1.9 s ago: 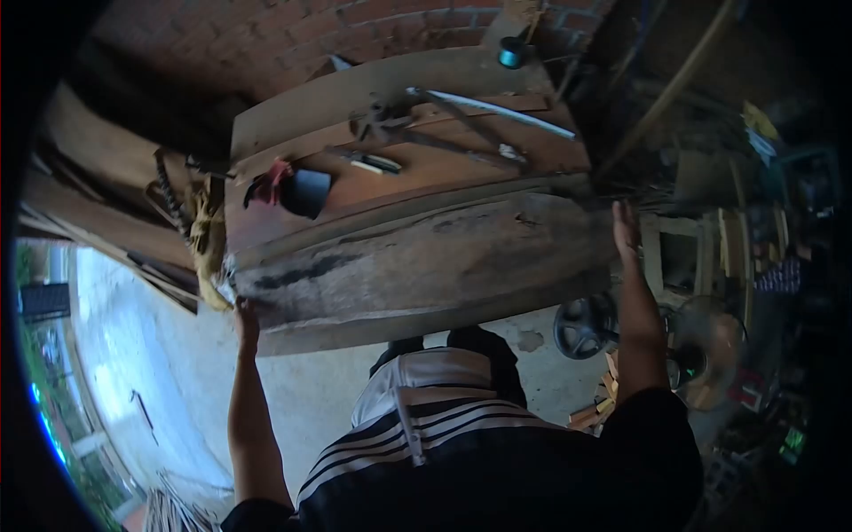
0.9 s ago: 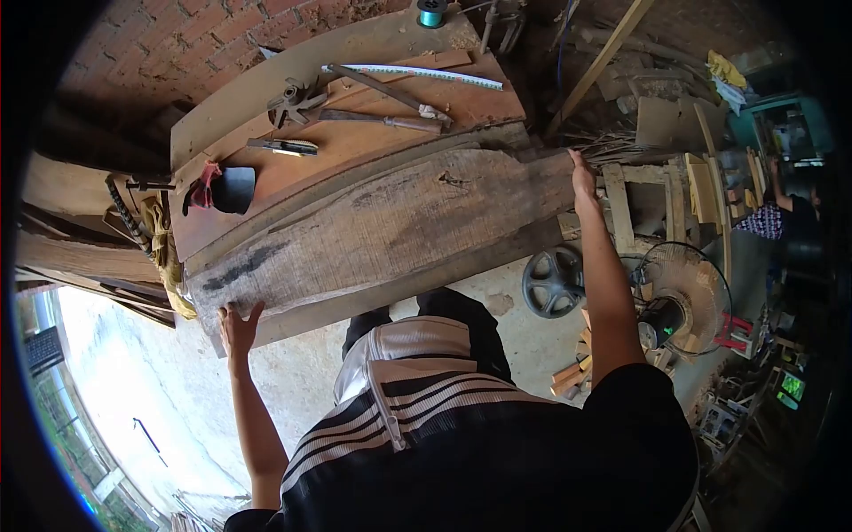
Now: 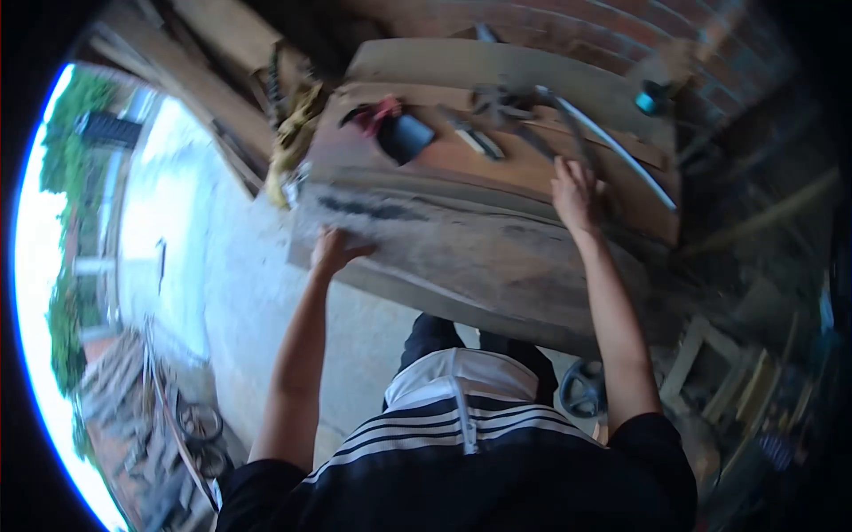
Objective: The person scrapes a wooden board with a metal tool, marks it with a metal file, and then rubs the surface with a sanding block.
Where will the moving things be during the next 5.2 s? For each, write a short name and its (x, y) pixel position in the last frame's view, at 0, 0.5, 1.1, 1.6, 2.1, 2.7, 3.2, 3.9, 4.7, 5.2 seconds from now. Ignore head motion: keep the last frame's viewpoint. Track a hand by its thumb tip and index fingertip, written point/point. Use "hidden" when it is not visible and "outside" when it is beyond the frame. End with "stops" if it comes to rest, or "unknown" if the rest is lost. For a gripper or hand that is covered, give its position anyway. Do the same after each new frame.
flat metal chisel: (556, 160) (560, 177) (480, 249) (433, 223) (434, 229) (425, 231) (413, 229) (355, 209) (380, 226) (371, 223)
left hand: (371, 252)/(350, 235) (373, 254)/(346, 238) (379, 255)/(326, 228) (381, 257)/(328, 228) (380, 257)/(327, 228) (380, 260)/(328, 229) (379, 259)/(328, 229) (344, 253)/(298, 229) (327, 246)/(294, 220) (326, 248)/(293, 219)
right hand: (555, 178)/(558, 159) (563, 192)/(557, 168) (488, 269)/(460, 249) (436, 237)/(413, 225) (436, 241)/(412, 229) (427, 244)/(407, 234) (410, 239)/(395, 227) (350, 221)/(339, 211) (371, 237)/(354, 223) (362, 236)/(345, 221)

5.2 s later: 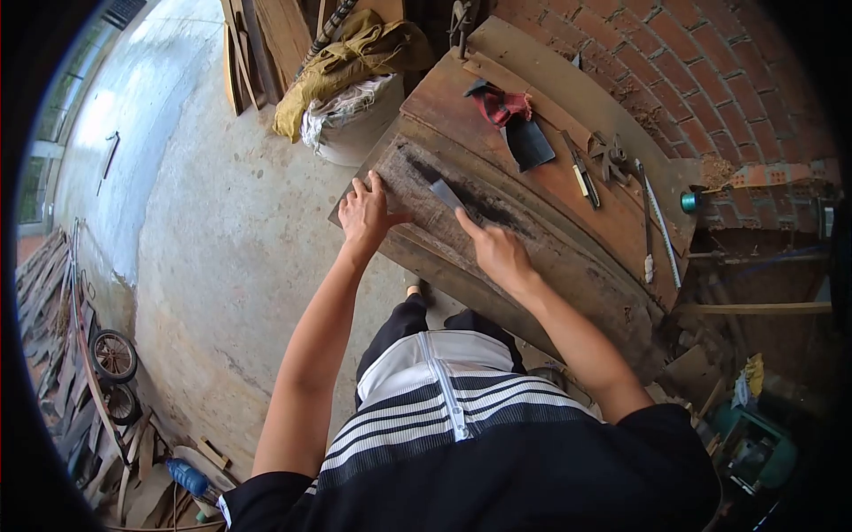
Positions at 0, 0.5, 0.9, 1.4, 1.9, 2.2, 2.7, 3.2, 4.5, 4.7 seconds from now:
flat metal chisel: (463, 213) (448, 217) (428, 192) (422, 188) (419, 192) (428, 225) (480, 256) (489, 246) (415, 160) (433, 189)
left hand: (406, 223)/(369, 172) (391, 215)/(374, 170) (379, 211)/(368, 172) (363, 194)/(363, 181) (363, 191)/(365, 181) (363, 190)/(366, 183) (362, 190)/(363, 183) (412, 223)/(359, 199) unknown
right hand: (476, 233)/(458, 207) (461, 239)/(444, 209) (441, 216)/(429, 189) (434, 210)/(421, 185) (438, 221)/(417, 190) (445, 247)/(424, 218) (497, 281)/(475, 247) (500, 270)/(481, 237) (434, 178)/(408, 150) (450, 208)/(424, 178)

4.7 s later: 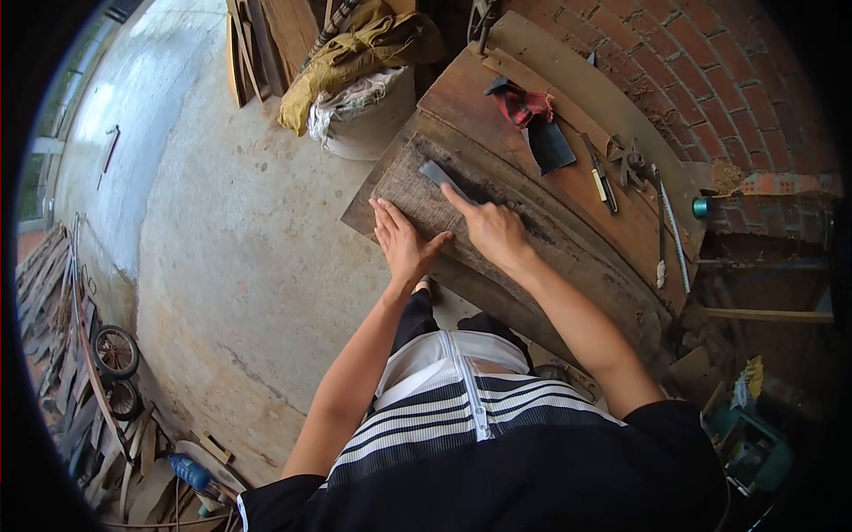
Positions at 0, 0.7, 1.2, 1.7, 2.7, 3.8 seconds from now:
flat metal chisel: (455, 193) (487, 232) (533, 289) (554, 318) (529, 286) (449, 237)
left hand: (450, 235)/(380, 200) (443, 232)/(377, 197) (439, 230)/(373, 194) (444, 233)/(392, 208) (430, 223)/(369, 202) (378, 223)/(366, 183)
right hand: (473, 212)/(445, 181) (506, 261)/(486, 224) (539, 313)/(525, 275) (564, 341)/(549, 308) (543, 307)/(519, 276) (473, 257)/(439, 229)

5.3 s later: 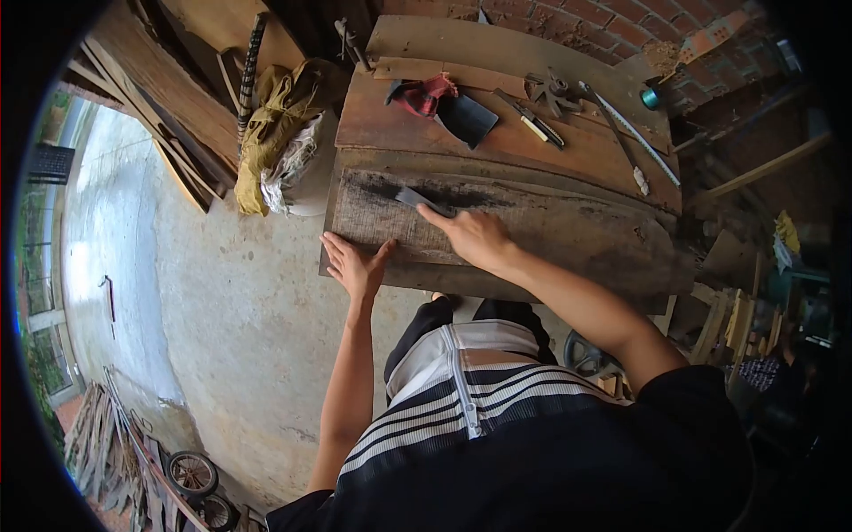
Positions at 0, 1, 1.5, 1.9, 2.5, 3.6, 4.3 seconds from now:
flat metal chisel: (433, 210) (517, 236) (535, 243) (530, 213) (610, 155) stops
curved black sanding pad: (466, 120) (466, 120) (466, 120) (466, 120) (466, 120) (466, 120) (500, 124)
right hand: (452, 228)/(421, 207) (538, 257)/(505, 230) (549, 262)/(522, 229) (539, 232)/(529, 202) (620, 172)/(605, 150) (615, 237)/(613, 217) (613, 238)/(613, 215)

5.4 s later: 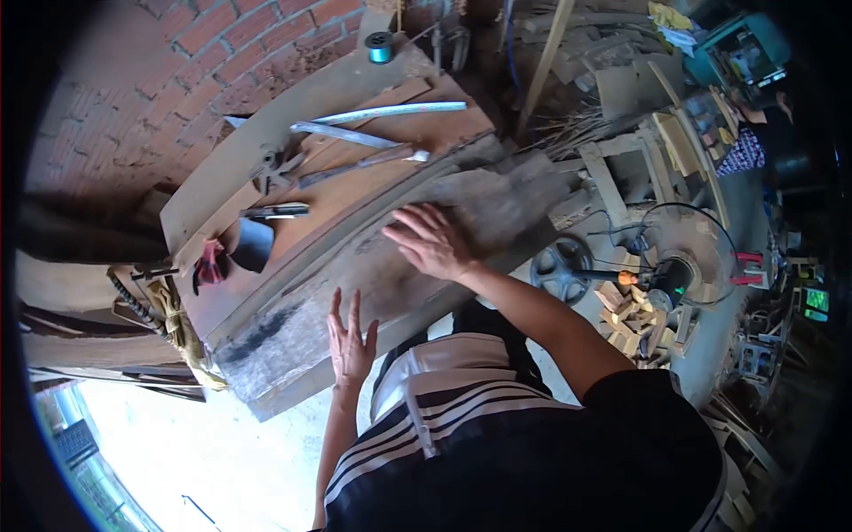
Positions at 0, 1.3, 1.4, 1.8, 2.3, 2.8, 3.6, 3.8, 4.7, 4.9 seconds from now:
long metal file with white wrapped handle: (363, 138) (383, 129) (420, 124) (437, 243) (505, 221) (466, 256) (463, 242) (453, 245) (474, 247) (499, 230)
left hand: (374, 323)/(356, 289) (387, 314)/(366, 287) (389, 312)/(368, 286) (440, 240)/(446, 237) (426, 277)/(427, 269) (353, 273)/(332, 258) (354, 273)/(331, 256) (353, 273)/(331, 257) (353, 275)/(332, 259) (362, 276)/(347, 255)
right hand: (407, 248)/(391, 229) (435, 136)/(435, 130) (467, 132)/(469, 132) (511, 265)/(492, 261) (526, 262)/(512, 241) (505, 288)/(483, 268) (509, 272)/(488, 255) (504, 270)/(483, 255) (539, 262)/(521, 245) (545, 255)/(535, 236)

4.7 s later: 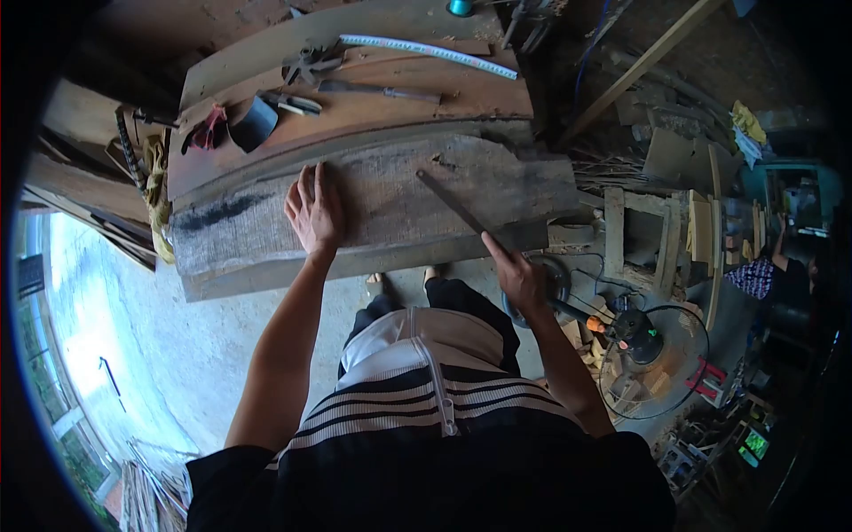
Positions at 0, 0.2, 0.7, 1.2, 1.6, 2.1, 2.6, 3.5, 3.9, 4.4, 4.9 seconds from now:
long metal file with white wrapped handle: (459, 210) (490, 206) (545, 181) (522, 171) (521, 169) (519, 167) (433, 176) (502, 179) (567, 191) (547, 179) (522, 174)
left hand: (331, 188)/(319, 164) (339, 193)/(333, 165) (448, 174)/(438, 163) (453, 171)/(446, 164) (448, 164)/(453, 155) (593, 254)/(610, 225) (385, 200)/(376, 172) stops
right hand: (517, 259)/(507, 233) (527, 256)/(525, 231) (553, 228)/(561, 207) (535, 217)/(542, 194) (536, 216)/(543, 193) (532, 218)/(540, 195) (479, 222)/(465, 194) (520, 228)/(516, 199) (569, 232)/(568, 204) (567, 227)/(559, 201) (562, 224)/(552, 197)

